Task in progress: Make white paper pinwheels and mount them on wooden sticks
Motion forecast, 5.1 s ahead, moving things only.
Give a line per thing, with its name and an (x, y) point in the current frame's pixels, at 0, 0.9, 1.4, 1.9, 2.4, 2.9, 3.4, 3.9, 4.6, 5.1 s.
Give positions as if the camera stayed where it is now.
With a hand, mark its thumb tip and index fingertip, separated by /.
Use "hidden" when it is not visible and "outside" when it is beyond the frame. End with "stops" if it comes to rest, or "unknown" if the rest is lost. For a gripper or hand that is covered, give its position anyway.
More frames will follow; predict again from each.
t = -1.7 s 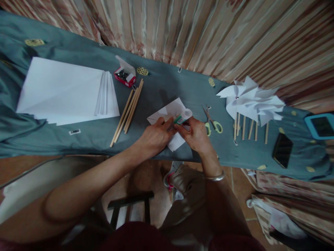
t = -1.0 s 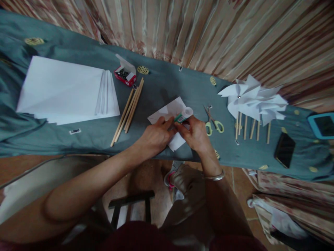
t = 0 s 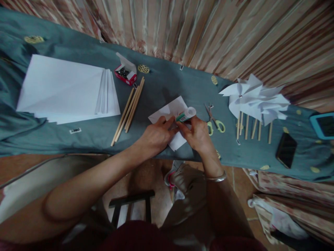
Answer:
green and white glue stick: (186, 115) (187, 115) (188, 116) (213, 108) (218, 106) (197, 107) (175, 103) (165, 109) (158, 112) (142, 107)
white glue stick cap: hidden hidden hidden (201, 108) (206, 104) (145, 113) (142, 105) (145, 114) (140, 115) (128, 112)
left hand: (169, 133)/(176, 129) (169, 133)/(177, 129) (169, 133)/(177, 128) (168, 133)/(175, 131) (163, 116)/(165, 106) (145, 103)/(151, 99) (148, 110)/(149, 97) (151, 123)/(149, 115) (146, 121)/(148, 112) (134, 113)/(135, 108)
right hand: (178, 122)/(179, 121) (179, 122)/(181, 122) (179, 124)/(182, 123) (206, 108)/(204, 111) (214, 106)/(210, 104) (195, 103)/(188, 102) (176, 101)/(176, 99) (164, 107)/(166, 104) (156, 110)/(160, 108) (155, 112)/(158, 111)

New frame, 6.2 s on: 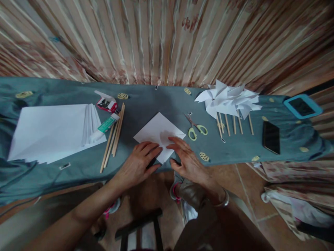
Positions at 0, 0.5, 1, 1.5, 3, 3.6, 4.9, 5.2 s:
left hand: (159, 164)/(162, 151) (160, 162)/(163, 150) (158, 157)/(163, 152) (162, 160)/(163, 150) (161, 156)/(166, 149) stops
right hand: (173, 159)/(165, 149) (168, 162)/(165, 152) (169, 156)/(164, 155) (169, 148)/(165, 149) (166, 140)/(166, 141) (165, 140)/(165, 138) (163, 137)/(170, 119) (167, 132)/(171, 117)

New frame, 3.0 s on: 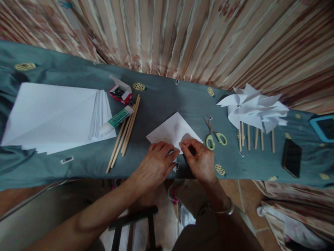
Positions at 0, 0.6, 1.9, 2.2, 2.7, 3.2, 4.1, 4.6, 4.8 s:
white paper pinwheel sheet: (176, 138) (176, 137) (175, 137) (175, 138) (175, 143) (171, 154) (170, 154) (171, 153) (171, 152)
left hand: (174, 161)/(179, 154) (175, 161)/(178, 153) (175, 161)/(177, 152) (174, 161)/(178, 152) (167, 154)/(170, 143) (165, 160)/(167, 159) (166, 162)/(169, 162) stops
right hand: (182, 144)/(181, 146) (182, 144)/(181, 142) (178, 140)/(188, 120) (184, 136)/(190, 119) (193, 136)/(193, 126) (197, 160)/(189, 153) (189, 169)/(185, 168) (180, 162)/(177, 153) (180, 160)/(178, 153)

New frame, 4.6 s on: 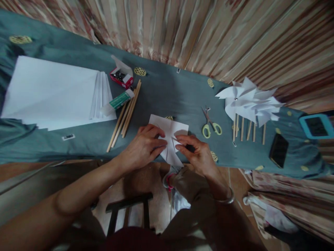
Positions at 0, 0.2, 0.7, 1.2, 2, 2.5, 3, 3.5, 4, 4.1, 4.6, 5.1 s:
right hand: (177, 147)/(175, 139) (177, 145)/(175, 139) (176, 144)/(172, 139) (175, 143)/(172, 139) (175, 143)/(171, 140) (175, 144)/(168, 141) (174, 151)/(165, 146) (193, 127)/(190, 119) (185, 125)/(186, 124) (185, 124)/(185, 124) (175, 135)/(170, 134) (171, 138)/(169, 139)

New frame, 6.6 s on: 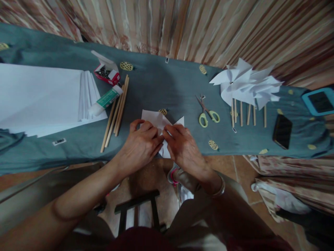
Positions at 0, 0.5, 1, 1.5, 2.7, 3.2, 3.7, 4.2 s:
left hand: (161, 142)/(162, 141) (163, 142)/(164, 141) (162, 142)/(163, 139) (163, 142)/(163, 140) (155, 138)/(151, 130) (148, 143)/(148, 113) (137, 126)/(141, 106) (149, 127)/(156, 121)
right hand: (167, 140)/(160, 137) (168, 140)/(159, 135) (170, 141)/(160, 134) (169, 141)/(160, 134) (170, 139)/(160, 132) (174, 125)/(170, 110) (171, 120)/(170, 107) (166, 122)/(166, 108)

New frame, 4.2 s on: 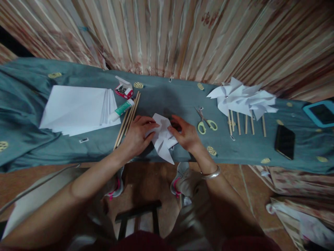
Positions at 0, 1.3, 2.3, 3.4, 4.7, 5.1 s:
white paper pinwheel sheet: (163, 136) (164, 136) (165, 137) (165, 141) stops
left hand: (154, 131)/(160, 127) (157, 139)/(164, 141) stops
right hand: (168, 128)/(169, 117) (167, 127)/(171, 115) (158, 117)/(152, 113) (157, 117)/(150, 118) stops

